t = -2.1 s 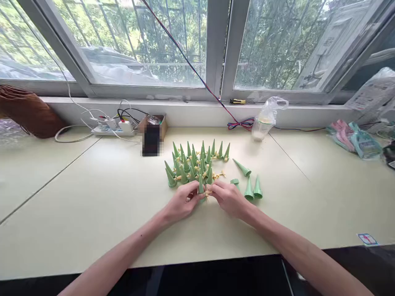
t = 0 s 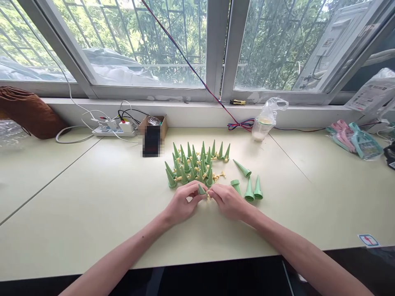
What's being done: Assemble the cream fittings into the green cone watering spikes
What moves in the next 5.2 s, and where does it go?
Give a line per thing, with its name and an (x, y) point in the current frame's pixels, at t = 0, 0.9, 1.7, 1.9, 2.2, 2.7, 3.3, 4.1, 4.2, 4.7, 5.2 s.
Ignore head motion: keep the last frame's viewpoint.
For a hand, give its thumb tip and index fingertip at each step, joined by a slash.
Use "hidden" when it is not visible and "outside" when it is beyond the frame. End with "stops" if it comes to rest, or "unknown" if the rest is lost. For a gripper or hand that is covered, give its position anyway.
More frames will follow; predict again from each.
right hand: (210, 191)/(214, 201) (210, 193)/(210, 195) (212, 190)/(222, 202) (210, 189)/(220, 201) (208, 191)/(207, 189) (210, 192)/(211, 199) (208, 190)/(213, 203) (208, 197)/(208, 193) (209, 196)/(209, 195) (209, 196)/(211, 199) (209, 195)/(214, 201)

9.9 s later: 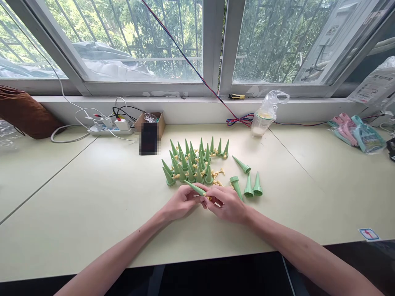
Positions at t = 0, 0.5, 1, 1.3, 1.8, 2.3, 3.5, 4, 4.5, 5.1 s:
cream valve fitting: (209, 197) (209, 198) (209, 199) (209, 198) (208, 190) (215, 186) (204, 190) (213, 184) (215, 187) (215, 188)
left hand: (208, 198)/(212, 195) (208, 199)/(211, 196) (208, 198)/(211, 197) (208, 198)/(212, 196) (205, 192)/(209, 190) (203, 191)/(203, 188) (199, 192)/(197, 192) (204, 194)/(199, 188) (190, 180)/(189, 186) (187, 179)/(189, 189)
right hand: (207, 198)/(206, 203) (207, 198)/(206, 204) (207, 199)/(205, 205) (206, 199)/(205, 204) (207, 196)/(208, 184) (219, 180)/(215, 179) (209, 195)/(202, 182) (212, 184)/(205, 181) (217, 178)/(208, 179) (216, 178)/(206, 179)

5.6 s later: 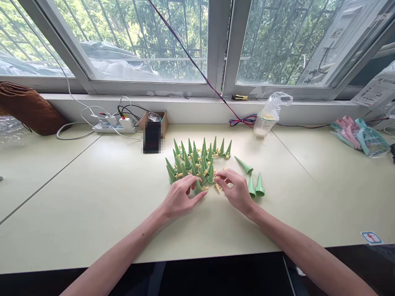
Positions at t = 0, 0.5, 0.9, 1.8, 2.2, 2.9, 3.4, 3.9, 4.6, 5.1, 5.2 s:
cream valve fitting: (217, 187) (217, 187) (218, 188) (208, 184) (207, 185) (208, 187) (207, 188) stops
left hand: (206, 191)/(202, 185) (203, 193)/(204, 188) (204, 190)/(204, 185) (205, 187)/(203, 180) (205, 188)/(204, 178) (204, 186)/(201, 177) (201, 183)/(201, 178) (201, 183)/(201, 178) (203, 184)/(202, 179) stops
right hand: (216, 178)/(214, 178) (215, 179)/(212, 179) (216, 179)/(210, 179) (213, 183)/(210, 183) (212, 184)/(209, 184) (210, 187)/(207, 186) (209, 190)/(207, 188) (208, 190)/(207, 189) (208, 190)/(208, 192) (208, 188)/(211, 197) (208, 189)/(210, 196)

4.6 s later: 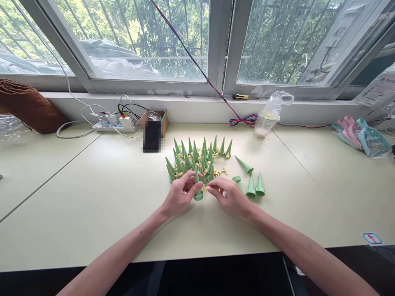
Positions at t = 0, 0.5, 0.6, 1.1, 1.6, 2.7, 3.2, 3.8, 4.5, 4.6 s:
right hand: (208, 189)/(207, 191) (208, 188)/(211, 197) (208, 188)/(210, 196) (206, 193)/(206, 194) (205, 195)/(205, 190) (206, 194)/(206, 190) (206, 194)/(206, 192) (207, 191)/(211, 200) stops

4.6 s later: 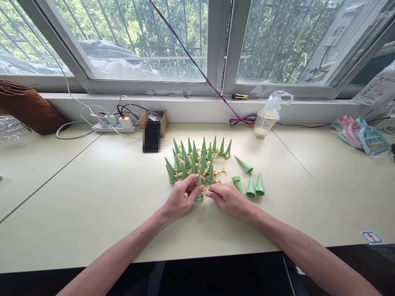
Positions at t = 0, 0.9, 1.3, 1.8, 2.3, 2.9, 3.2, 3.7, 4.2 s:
left hand: (203, 186)/(204, 183) (204, 194)/(204, 187) (206, 191)/(204, 187) (206, 192)/(205, 191) stops
right hand: (206, 192)/(214, 201) (208, 191)/(214, 198) (208, 190)/(210, 194) stops

